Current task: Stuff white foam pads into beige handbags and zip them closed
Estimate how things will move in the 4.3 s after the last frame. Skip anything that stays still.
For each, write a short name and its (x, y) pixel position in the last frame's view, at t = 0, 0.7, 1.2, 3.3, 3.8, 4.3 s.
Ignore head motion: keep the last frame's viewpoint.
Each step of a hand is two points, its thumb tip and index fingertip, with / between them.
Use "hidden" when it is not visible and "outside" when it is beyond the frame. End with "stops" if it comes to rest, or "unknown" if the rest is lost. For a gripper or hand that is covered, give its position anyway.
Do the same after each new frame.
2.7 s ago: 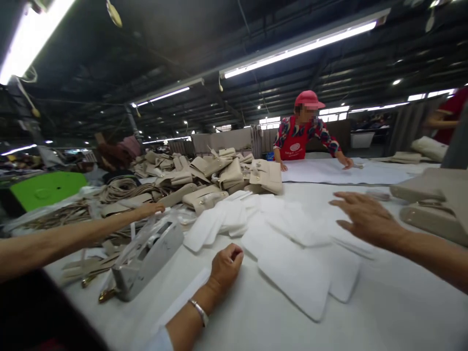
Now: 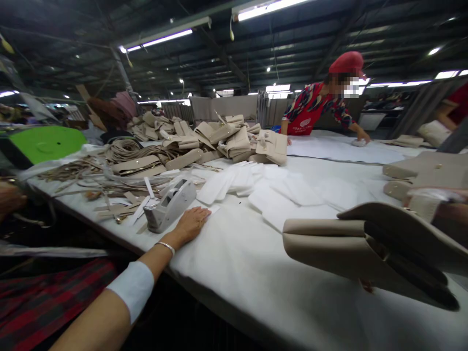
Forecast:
beige handbag with gold clasp: (369, 252) (376, 303) (407, 321) hidden (376, 247) (399, 312)
white foam pad: hidden hidden hidden (324, 194) (353, 158) (326, 229)
left hand: (206, 218)/(211, 213) (301, 278)/(311, 268) (325, 273)/(341, 257) unknown
right hand: (400, 197)/(401, 214) (308, 227)/(313, 237) (329, 220)/(316, 217) (329, 200)/(333, 195) (392, 167)/(376, 161) (376, 275)/(348, 255)

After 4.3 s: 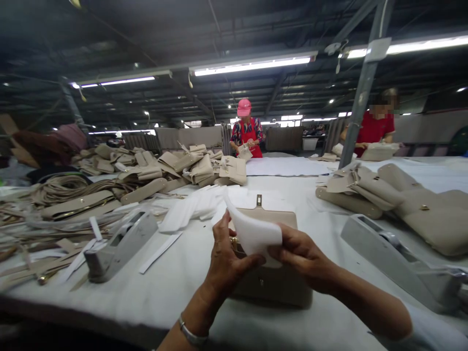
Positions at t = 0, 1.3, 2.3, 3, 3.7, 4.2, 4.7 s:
white foam pad: (252, 230) (268, 228) (283, 217) (291, 213) (291, 217) (282, 225) (272, 223)
left hand: (259, 254)/(228, 214) (250, 276)/(248, 273) (238, 244)/(240, 247) (250, 237)/(252, 235) (259, 256)/(257, 249) (239, 257)/(243, 254) (235, 264)/(243, 261)
right hand: (270, 252)/(260, 244) (272, 226)/(275, 217) (287, 219)/(287, 215) (297, 215)/(293, 214) (298, 218)/(294, 217) (286, 227)/(285, 221) (279, 220)/(277, 216)

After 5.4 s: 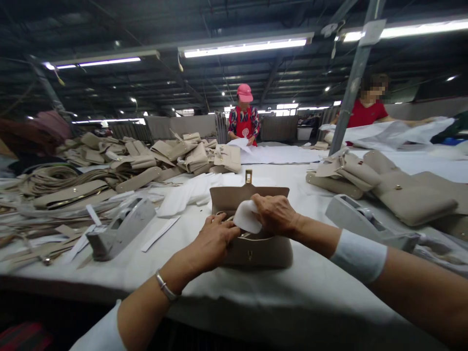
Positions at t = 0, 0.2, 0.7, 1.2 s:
beige handbag with gold clasp: (254, 237) (251, 235) (250, 235) (245, 235)
white foam pad: (249, 216) (245, 213) (250, 220) (243, 226)
left hand: (227, 243)/(238, 239) (226, 247)/(236, 244) (227, 239)/(229, 231) (222, 237)/(224, 233)
right hand: (257, 211)/(256, 204) (252, 208)/(252, 199) (252, 233)/(246, 228) (253, 226)/(241, 220)

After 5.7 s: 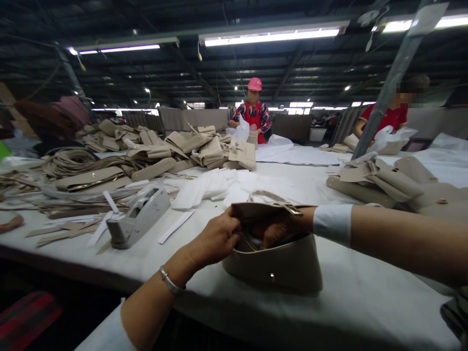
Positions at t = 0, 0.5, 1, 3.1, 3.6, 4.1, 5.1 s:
beige handbag with gold clasp: (272, 252) (275, 250) (277, 244) hidden hidden (297, 244) (282, 225)
left hand: (236, 238)/(240, 237) (231, 231)/(231, 232) (258, 227)/(250, 229) unknown

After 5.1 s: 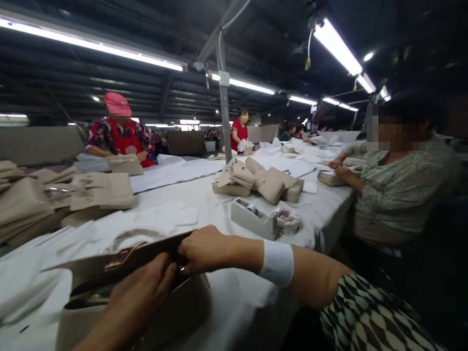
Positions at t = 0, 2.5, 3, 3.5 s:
beige handbag with wrapped handle: (104, 191) (104, 191) (98, 192) (118, 172)
left hand: (175, 261)/(173, 268) (99, 312)/(101, 312) outside unknown
right hand: (183, 272)/(188, 263) (97, 213)/(103, 212) (89, 196)/(83, 199) (129, 158)/(129, 162)

